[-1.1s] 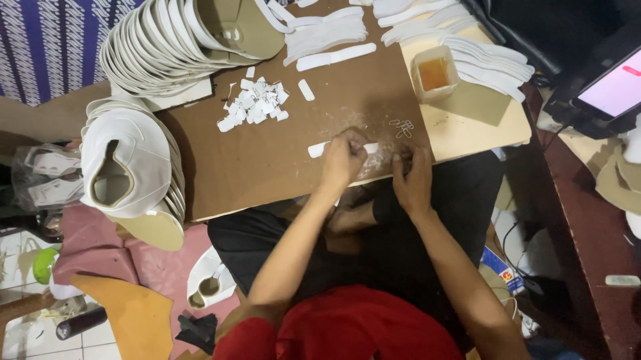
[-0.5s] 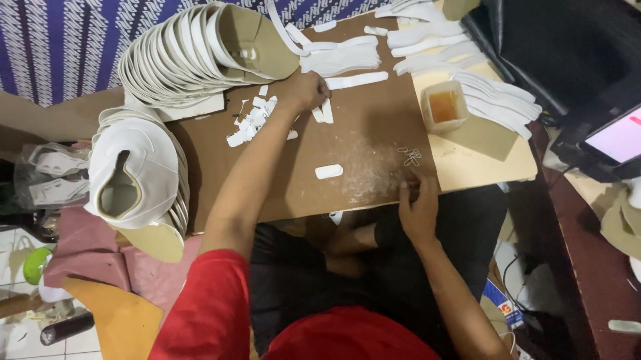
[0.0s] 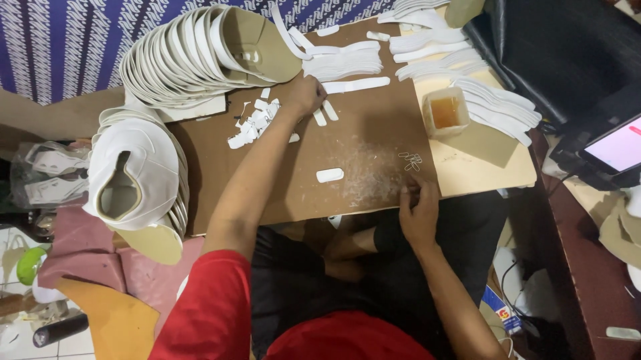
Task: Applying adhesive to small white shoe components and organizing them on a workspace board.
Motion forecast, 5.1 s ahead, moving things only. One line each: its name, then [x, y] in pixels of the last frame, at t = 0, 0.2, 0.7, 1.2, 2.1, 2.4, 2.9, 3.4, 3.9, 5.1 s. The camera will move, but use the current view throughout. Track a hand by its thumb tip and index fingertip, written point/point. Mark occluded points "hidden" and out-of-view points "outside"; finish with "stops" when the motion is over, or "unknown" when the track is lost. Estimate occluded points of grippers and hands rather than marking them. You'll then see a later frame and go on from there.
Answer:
small white oblong strip: [330, 175] [330, 175] [330, 175] [328, 176] [339, 174] [375, 177] stops
left hand: [324, 98]/[326, 100] [322, 99]/[327, 96] [320, 86]/[323, 79] [328, 190]/[327, 169] [337, 183]/[335, 172] [376, 185]/[374, 176] [374, 184]/[372, 175] [375, 185]/[372, 176] [370, 189]/[363, 183] [358, 189]/[359, 180]
right hand: [405, 188]/[411, 176] [405, 187]/[411, 177] [407, 187]/[413, 174] [429, 128]/[444, 112] [450, 134]/[460, 131] [451, 141]/[468, 121] [389, 192]/[386, 182] [390, 193]/[392, 182] [376, 196]/[375, 175] [377, 201]/[379, 189]

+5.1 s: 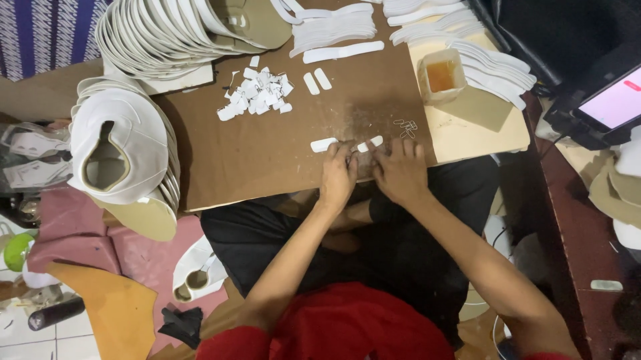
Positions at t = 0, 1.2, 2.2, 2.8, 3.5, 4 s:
small white oblong strip: [371, 144] [371, 143] [371, 143] [365, 123] [346, 132] [335, 72]
left hand: [355, 155]/[355, 145] [355, 149]/[353, 141] [364, 143]/[363, 146] [356, 131]/[353, 124] [335, 121]/[338, 115] [294, 132]/[293, 125]
right hand: [374, 166]/[375, 154] [391, 159]/[407, 139] [392, 159]/[407, 140] [402, 142]/[419, 121] [358, 136]/[367, 124] [343, 77]/[355, 65]

